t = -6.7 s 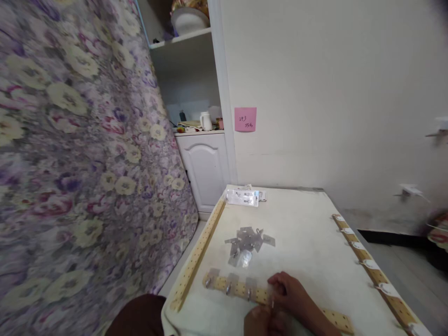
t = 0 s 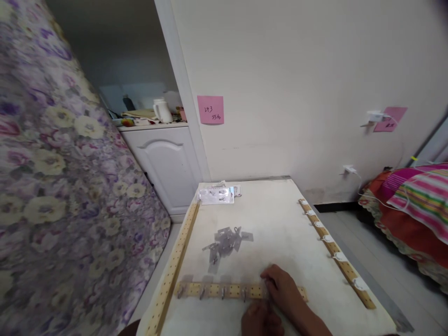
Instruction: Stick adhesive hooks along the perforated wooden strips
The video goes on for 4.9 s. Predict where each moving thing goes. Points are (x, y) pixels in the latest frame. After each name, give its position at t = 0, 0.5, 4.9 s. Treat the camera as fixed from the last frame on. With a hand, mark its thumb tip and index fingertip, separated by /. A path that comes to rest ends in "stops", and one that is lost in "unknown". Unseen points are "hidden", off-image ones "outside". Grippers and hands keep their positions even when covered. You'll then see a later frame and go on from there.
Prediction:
left hand: (271, 296)/(271, 311) (269, 294)/(271, 307) (278, 310)/(275, 316)
right hand: (271, 283)/(262, 280) (270, 287)/(263, 281) (293, 301)/(293, 307)

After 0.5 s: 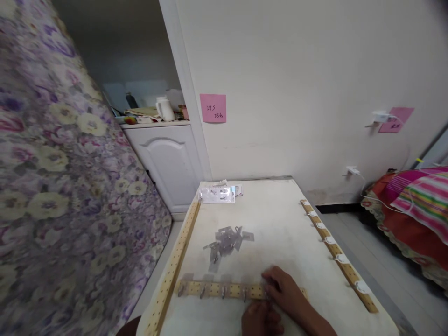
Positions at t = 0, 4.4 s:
left hand: (270, 295)/(271, 308) (279, 311)/(275, 317)
right hand: (271, 288)/(264, 282) (294, 302)/(294, 308)

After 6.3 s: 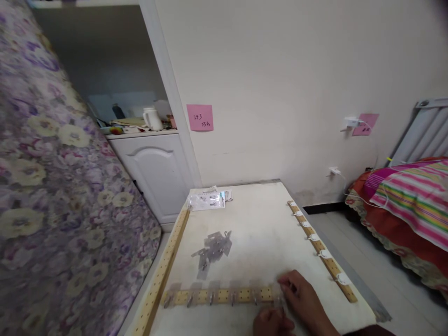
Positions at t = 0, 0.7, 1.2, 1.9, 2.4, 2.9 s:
clear adhesive hook: (281, 303) (278, 296) stops
left hand: (284, 304)/(285, 315) (282, 295)/(284, 309) (283, 294)/(284, 309) (282, 294)/(283, 310) (280, 295)/(284, 310) (281, 298)/(283, 310)
right hand: (285, 288)/(281, 286) (291, 280)/(285, 277) (286, 288)/(279, 278) (284, 290)/(277, 280) stops

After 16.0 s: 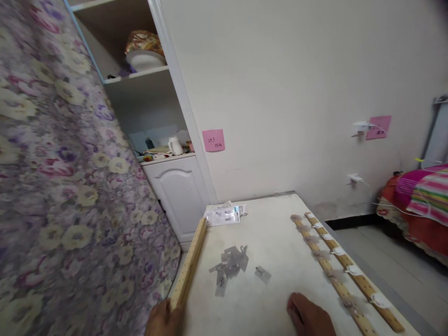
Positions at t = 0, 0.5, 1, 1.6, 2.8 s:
bare perforated wooden strip: (190, 264) (219, 290) (262, 329) (251, 331) (263, 333)
clear adhesive hook: (262, 273) (262, 273) (262, 273) (262, 273) (252, 280)
right hand: (294, 308)/(292, 314) (313, 284)/(312, 266) (322, 295)/(311, 289) (308, 306)/(304, 308) (264, 281)/(262, 279)

